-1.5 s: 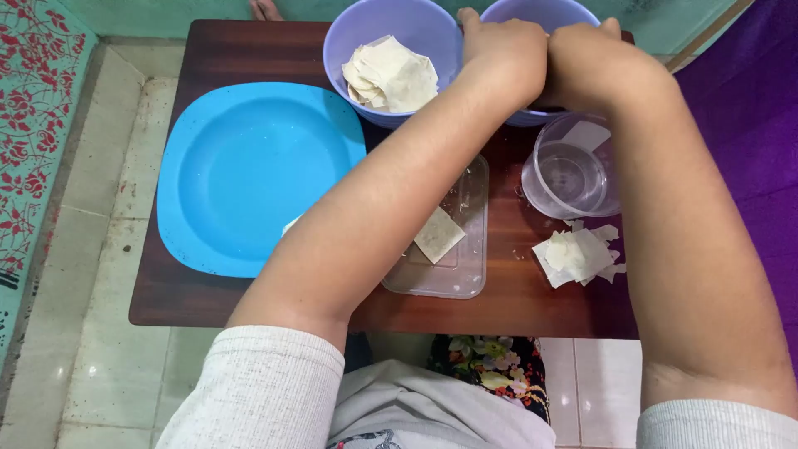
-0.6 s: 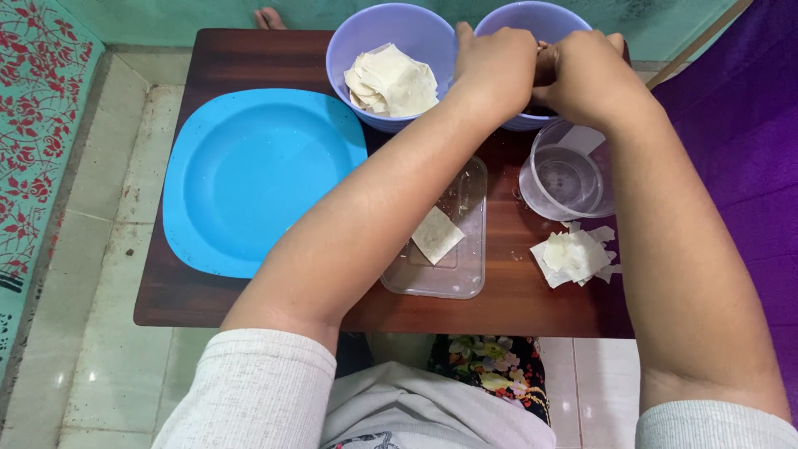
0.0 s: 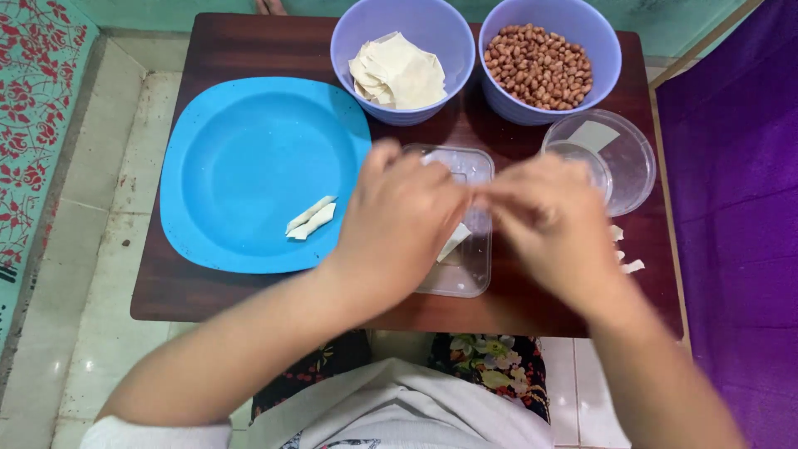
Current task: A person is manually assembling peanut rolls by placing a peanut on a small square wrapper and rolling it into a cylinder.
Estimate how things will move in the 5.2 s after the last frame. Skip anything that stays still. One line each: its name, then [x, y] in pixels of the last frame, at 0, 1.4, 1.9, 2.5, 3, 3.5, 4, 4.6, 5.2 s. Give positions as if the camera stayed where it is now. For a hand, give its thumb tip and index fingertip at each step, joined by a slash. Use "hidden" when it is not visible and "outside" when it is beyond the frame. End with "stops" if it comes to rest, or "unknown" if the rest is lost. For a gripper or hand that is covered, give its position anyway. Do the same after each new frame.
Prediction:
small square pastry wrapper: [453, 239] [442, 233] [444, 233] [446, 230] stops
reddish-brown peanut: [478, 195] [441, 238] hidden hidden hidden hidden hidden hidden hidden
left hand: [471, 198]/[466, 195] [427, 244]/[436, 238] [424, 245]/[440, 240] [430, 251]/[437, 244] [440, 246]/[437, 240] [440, 244]/[430, 242] [437, 250]/[434, 244] [441, 246]/[433, 243] [441, 242]/[434, 240]
right hand: [488, 205]/[477, 193] [447, 253]/[446, 239] [448, 266]/[449, 254] [451, 245]/[451, 244] [450, 237]/[449, 233] [448, 238]/[448, 232] [446, 237]/[448, 231] [450, 241]/[450, 236] [450, 246]/[450, 241]

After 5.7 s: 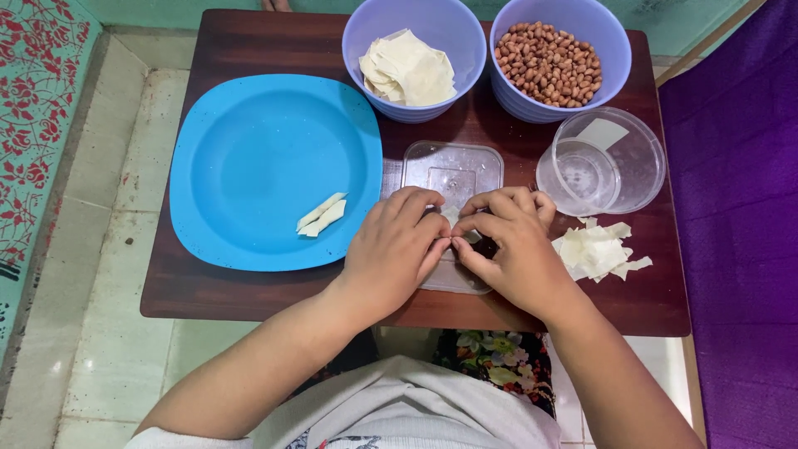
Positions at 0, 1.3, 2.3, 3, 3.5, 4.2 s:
left hand: [448, 240]/[441, 237] [448, 231]/[440, 226] [447, 226]/[441, 220] [449, 221]/[444, 215] [451, 223]/[447, 218] [446, 236]/[447, 229]
right hand: [457, 241]/[456, 237] [458, 236]/[456, 229] [455, 233]/[451, 219] [456, 229]/[457, 216] [458, 227]/[459, 222] [573, 165]/[590, 170]

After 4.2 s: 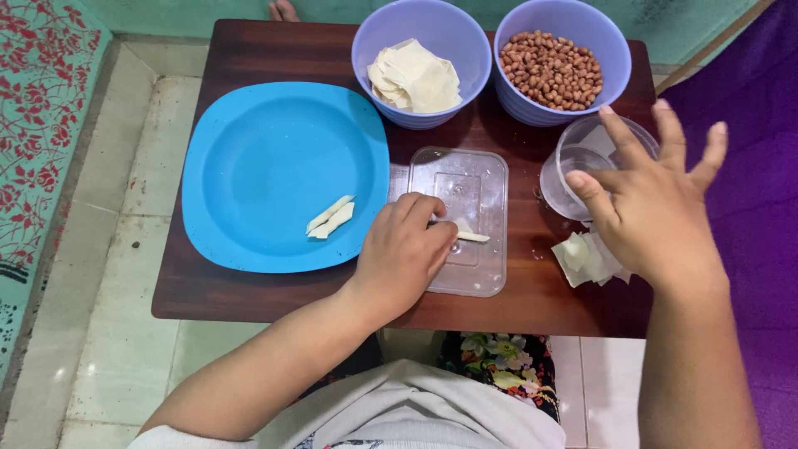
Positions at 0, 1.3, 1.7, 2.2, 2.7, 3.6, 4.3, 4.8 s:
right hand: [573, 169]/[590, 175] [500, 246]/[469, 236] [487, 239]/[465, 234] [485, 242]/[463, 219] [467, 249]/[465, 233] [461, 232]/[463, 227] [459, 233]/[467, 227] [469, 231]/[463, 228]

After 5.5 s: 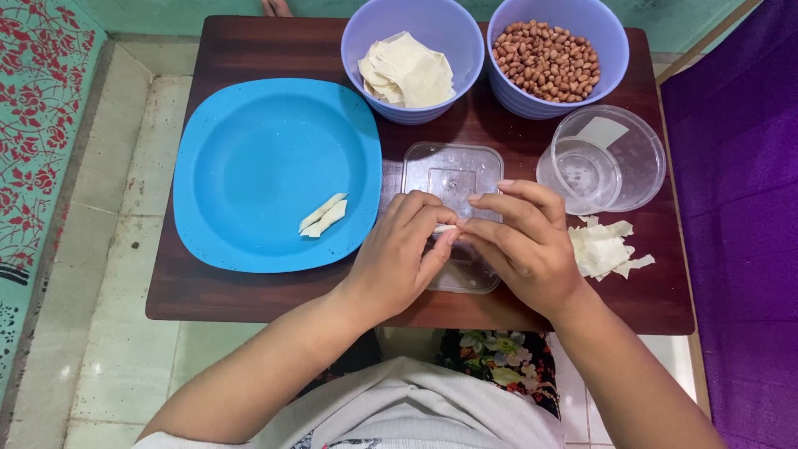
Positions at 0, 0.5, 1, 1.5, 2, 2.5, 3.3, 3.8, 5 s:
right hand: [457, 226]/[460, 221] [458, 226]/[465, 214] [463, 223]/[465, 213] [464, 222]/[466, 222] [464, 224]/[464, 224] [465, 218]/[468, 217] [467, 224]/[465, 226] [462, 223]/[469, 206] [464, 224]/[465, 225]

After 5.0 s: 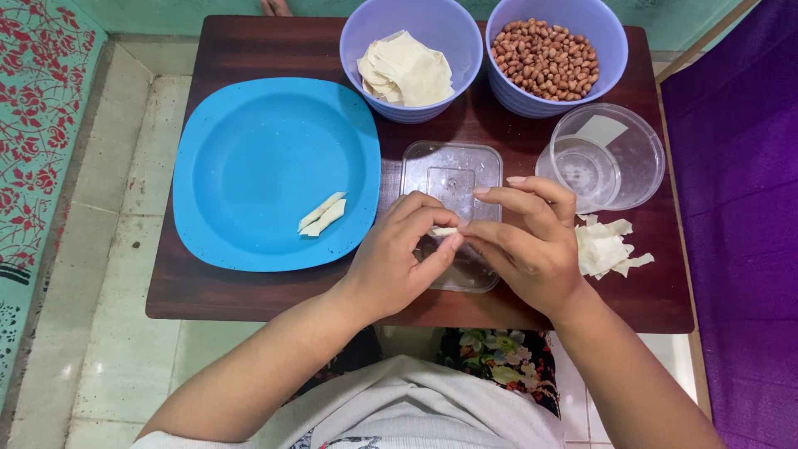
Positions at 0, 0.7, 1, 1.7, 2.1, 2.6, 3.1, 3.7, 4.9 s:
small square pastry wrapper: [451, 231] [452, 231] [454, 230] [328, 196] [304, 198] [305, 210] [304, 211] [312, 210] [312, 210]
left hand: [460, 238]/[459, 229] [456, 236]/[458, 231] [452, 233]/[450, 227] [312, 202]/[317, 189] [292, 204]/[296, 202] [296, 214]/[299, 210] [290, 209]/[294, 206] [303, 201]/[301, 194] [399, 83]/[393, 67]
right hand: [463, 224]/[464, 225] [460, 227]/[463, 224] [457, 228]/[457, 225] [341, 202]/[334, 194] [314, 197]/[315, 194] [321, 206]/[320, 204] [319, 200]/[315, 200] [336, 178]/[326, 179] [423, 60]/[423, 43]

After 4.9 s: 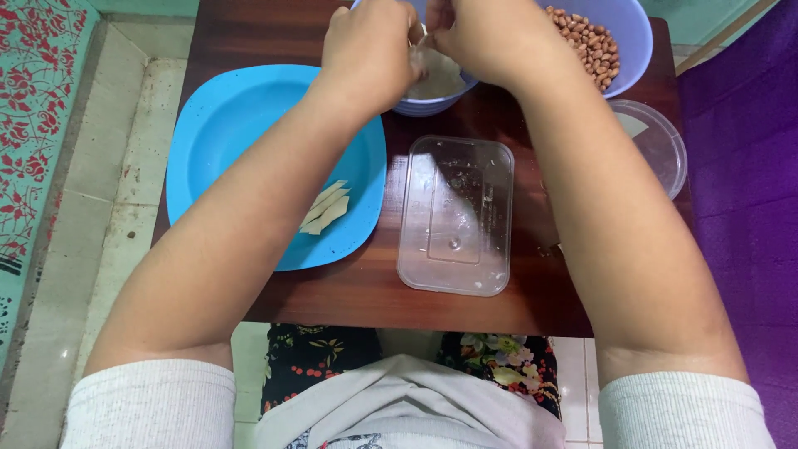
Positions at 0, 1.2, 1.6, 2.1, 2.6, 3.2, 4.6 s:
small square pastry wrapper: [420, 40] [468, 188] [463, 216] [456, 218] [458, 220] [458, 219] [450, 224]
left hand: [415, 66]/[410, 50] [449, 212]/[457, 198] [453, 216]/[457, 204] [448, 223]/[439, 201] [447, 229]/[442, 201] [442, 220]/[442, 212] [554, 51]/[538, 54]
right hand: [442, 43]/[443, 25] [484, 183]/[468, 170] [493, 194]/[472, 195] [483, 219]/[477, 214] [471, 242]/[469, 213] [475, 237]/[478, 214] [557, 38]/[569, 3]

